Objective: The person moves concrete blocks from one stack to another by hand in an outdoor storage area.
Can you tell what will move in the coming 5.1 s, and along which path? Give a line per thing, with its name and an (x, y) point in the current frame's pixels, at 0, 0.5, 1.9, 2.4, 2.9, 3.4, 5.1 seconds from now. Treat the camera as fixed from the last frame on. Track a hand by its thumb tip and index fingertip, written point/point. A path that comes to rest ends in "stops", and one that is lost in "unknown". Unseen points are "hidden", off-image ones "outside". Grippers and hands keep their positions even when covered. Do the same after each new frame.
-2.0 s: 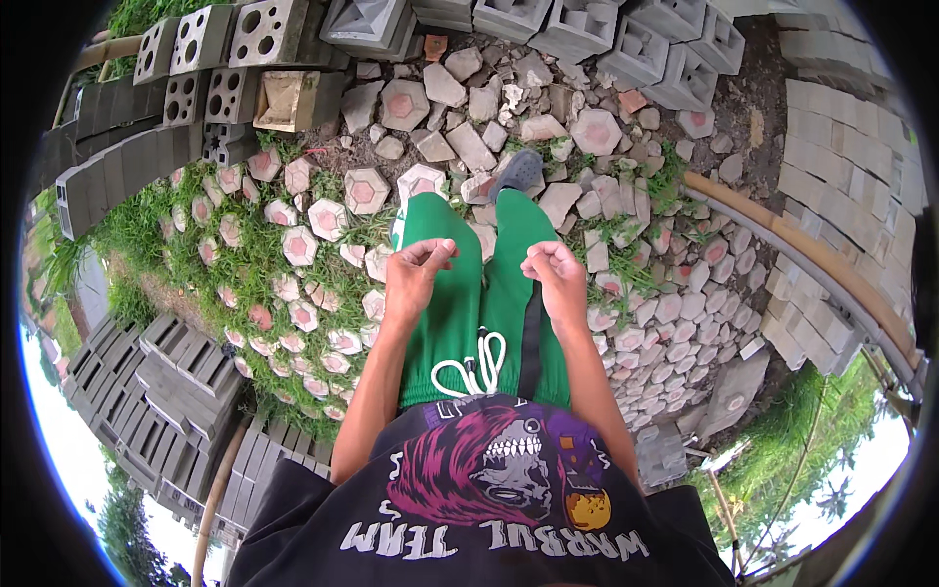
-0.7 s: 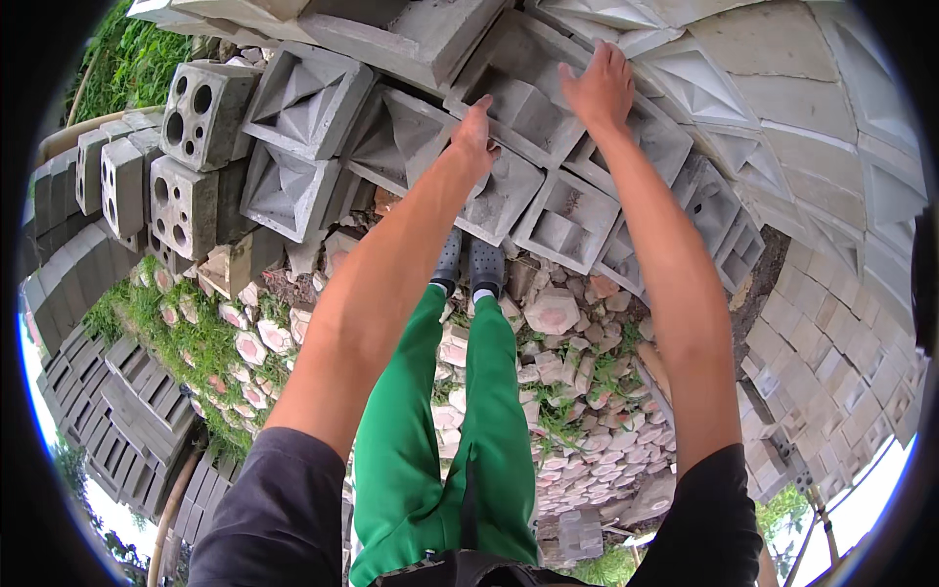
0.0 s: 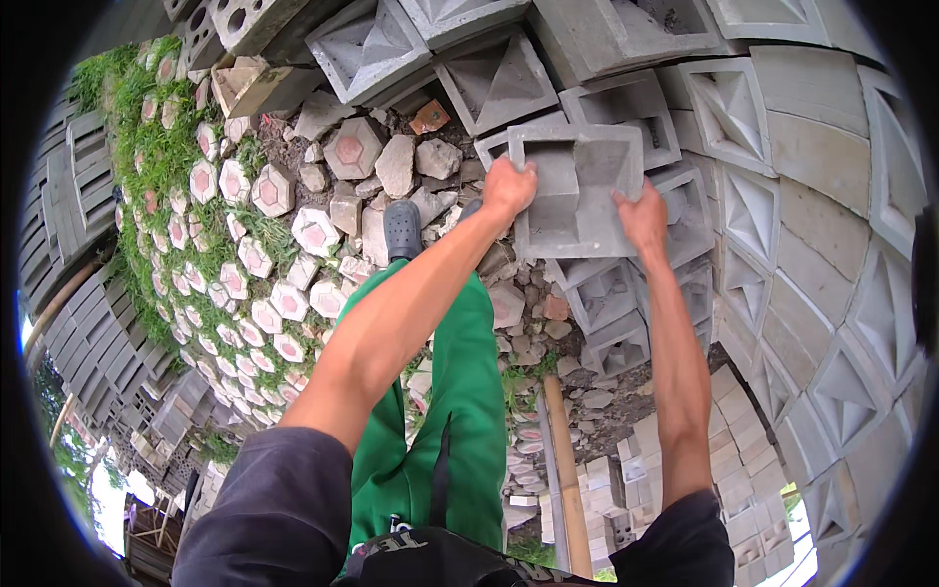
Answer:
gray square patterned concrete block: (575, 191) (325, 411) (203, 523) (161, 488) (157, 471) (163, 472) (159, 458)
left hand: (531, 167)/(514, 172) (407, 317)/(443, 320) (244, 481)/(237, 455) (198, 463)/(191, 440) (185, 455)/(182, 437) (195, 452)/(192, 435) (174, 439)/(178, 437)
right hand: (615, 193)/(629, 180) (502, 362)/(518, 352) (174, 433)/(197, 410) (138, 418)/(155, 405) (140, 413)/(153, 402) (150, 425)/(162, 416) (161, 428)/(162, 424)

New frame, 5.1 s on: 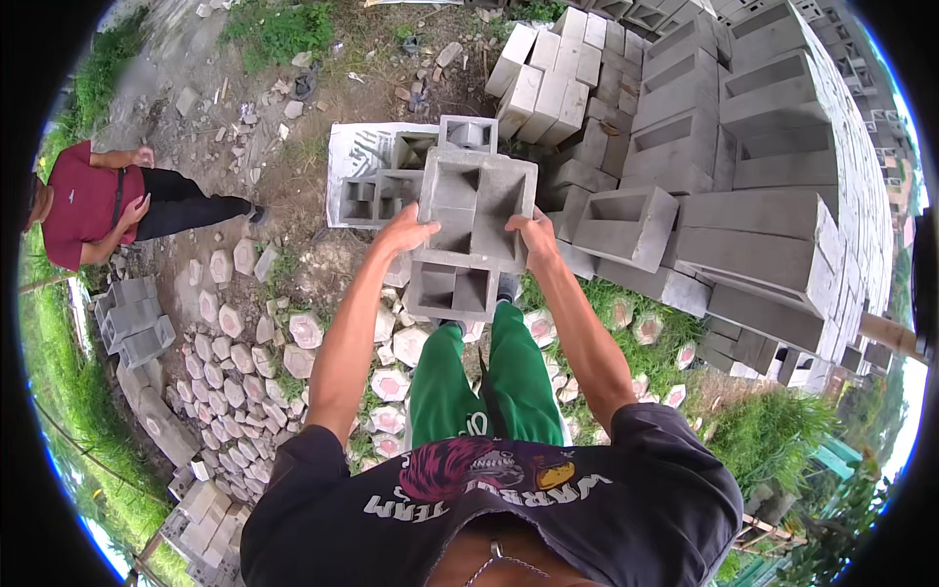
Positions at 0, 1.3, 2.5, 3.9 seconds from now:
gray square patterned concrete block: (475, 208) (471, 189) (578, 245) hidden
left hand: (446, 227)/(434, 210) (423, 232)/(398, 238) (632, 386)/(624, 384) (637, 545)/(636, 535)
right hand: (516, 230)/(515, 211) (498, 226)/(500, 227) (627, 409)/(624, 398) (617, 538)/(614, 530)

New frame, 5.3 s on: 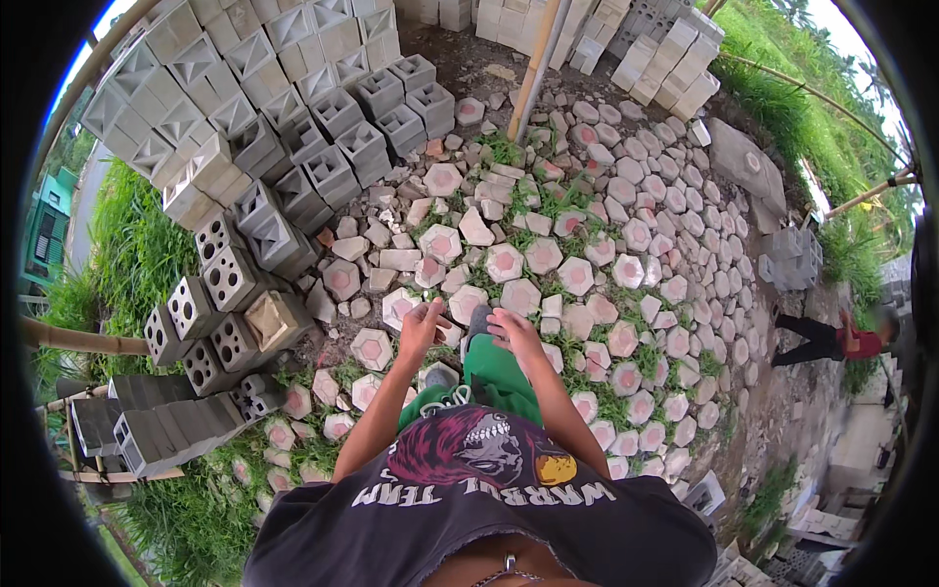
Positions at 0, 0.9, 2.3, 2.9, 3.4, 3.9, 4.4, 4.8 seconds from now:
gray square concrete block with checkered recess: (414, 70) hidden (433, 82) (440, 82) (488, 82) (500, 108) (473, 126) (472, 129)
left hand: (439, 299)/(445, 311) (449, 166)/(456, 178) (426, 66)/(425, 81) (431, 71)/(428, 82) (475, 72)/(465, 94) (464, 116)/(480, 116) (488, 142)/(484, 139) (499, 141)/(488, 141)
right hand: (502, 313)/(496, 312) (498, 152)/(494, 164) (439, 50)/(447, 53) (438, 60)/(441, 63) (482, 60)/(480, 61) (479, 77)/(468, 82) (433, 97)/(441, 109) (418, 116)/(440, 126)

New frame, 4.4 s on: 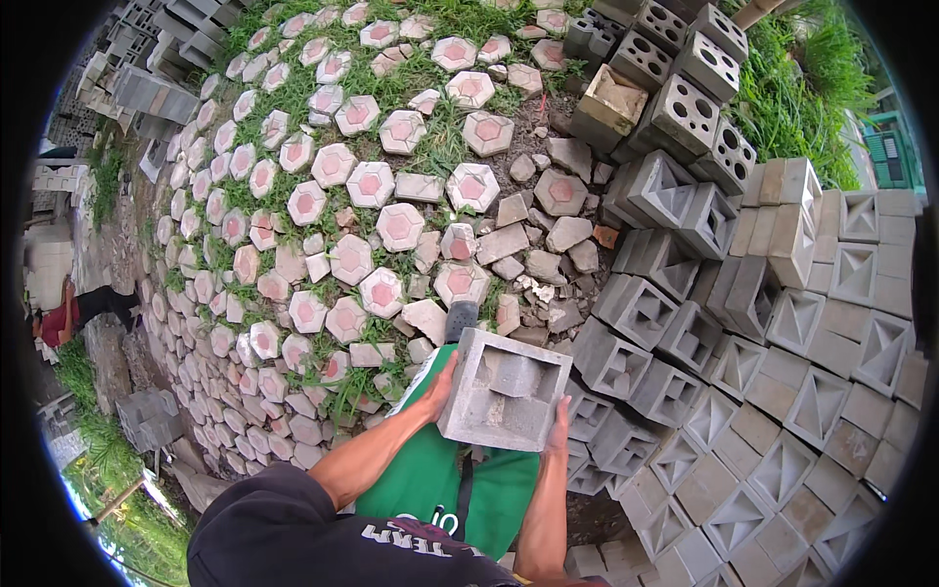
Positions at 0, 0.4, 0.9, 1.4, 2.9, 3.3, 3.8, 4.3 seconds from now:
gray square concrete block with checkered recess: (505, 390) (507, 387) (567, 386) (544, 341) (366, 108) (315, 108) (283, 59) (248, 57)
left hand: (455, 357)/(471, 366) (443, 366)/(464, 366) (503, 371)/(499, 370) (469, 324)/(480, 323) (296, 144)/(329, 124) unknown
right hand: (565, 398)/(548, 387) (576, 361)/(540, 361) (608, 354)/(580, 352) (602, 309)/(572, 310) (407, 45)/(397, 79) (338, 46)/(340, 81) (300, 7)/(297, 39) (261, 11)/(265, 38)

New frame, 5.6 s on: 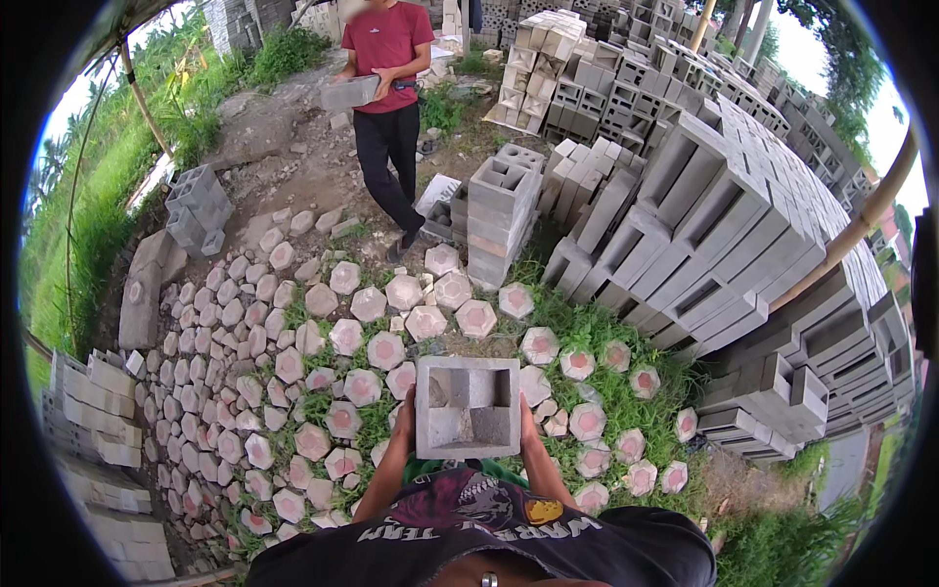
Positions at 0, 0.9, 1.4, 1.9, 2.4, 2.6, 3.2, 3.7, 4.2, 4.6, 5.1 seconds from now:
gray square concrete block with checkered recess: (468, 406) (449, 309) (438, 243) (413, 190) (400, 145) (395, 125) (439, 96) (456, 99) (447, 106) (444, 122) (461, 143)
left hand: (409, 382)/(434, 386) (402, 288)/(422, 303) (387, 243)/(405, 254) (370, 185)/(386, 196) (368, 134)/(383, 146) (370, 116)/(384, 130) (429, 89)/(438, 104) (455, 89)/(458, 104) (461, 102)/(455, 115) (454, 122)/(445, 132) (473, 141)/(464, 149)
right hand: (522, 387)/(498, 389) (499, 300)/(482, 302) (477, 231)/(463, 245) (457, 185)/(443, 200) (440, 142)/(428, 156) (434, 127)/(423, 140) (471, 105)/(463, 114) (476, 112)/(470, 121) (448, 129)/(441, 134) (442, 132)/(431, 141) (451, 153)/(444, 163)

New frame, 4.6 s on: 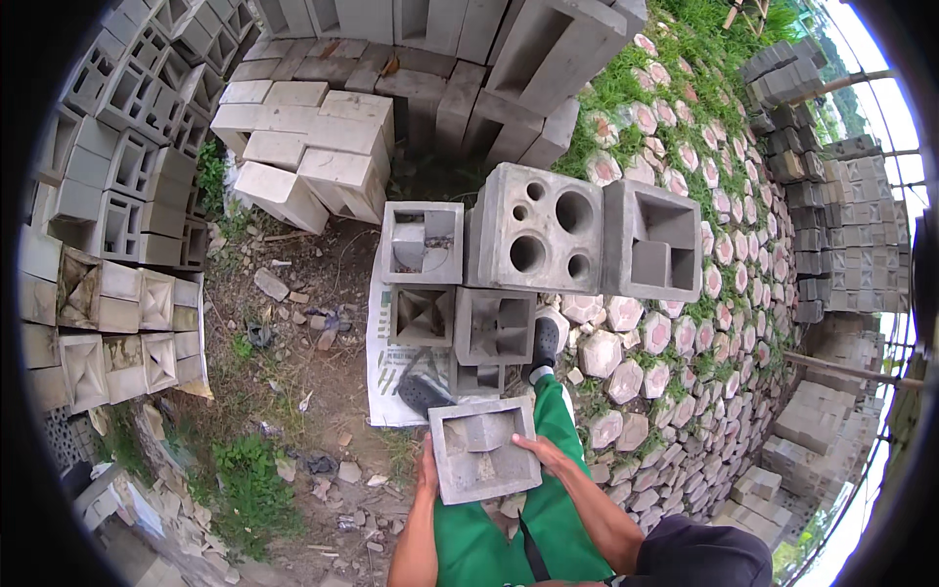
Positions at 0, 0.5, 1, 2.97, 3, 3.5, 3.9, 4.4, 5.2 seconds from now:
gray square concrete block with checkered recess: (486, 449) (505, 385) (514, 372) (525, 353) (525, 353) (525, 353) hidden hidden hidden
left hand: (427, 435)/(446, 434) (454, 372)/(459, 377) (488, 363)/(462, 347) (559, 388)/(550, 388) (578, 382)/(568, 384) (715, 368)/(698, 362) (783, 342)/(766, 355) (818, 313)/(806, 329) (828, 219)/(827, 229)
right hand: (515, 435)/(512, 441) (536, 390)/(536, 390) (539, 362)/(540, 359) (593, 376)/(586, 380) (608, 371)/(600, 379) (713, 365)/(703, 375) (788, 343)/(771, 364) (807, 333)/(801, 336) (832, 244)/(827, 244)

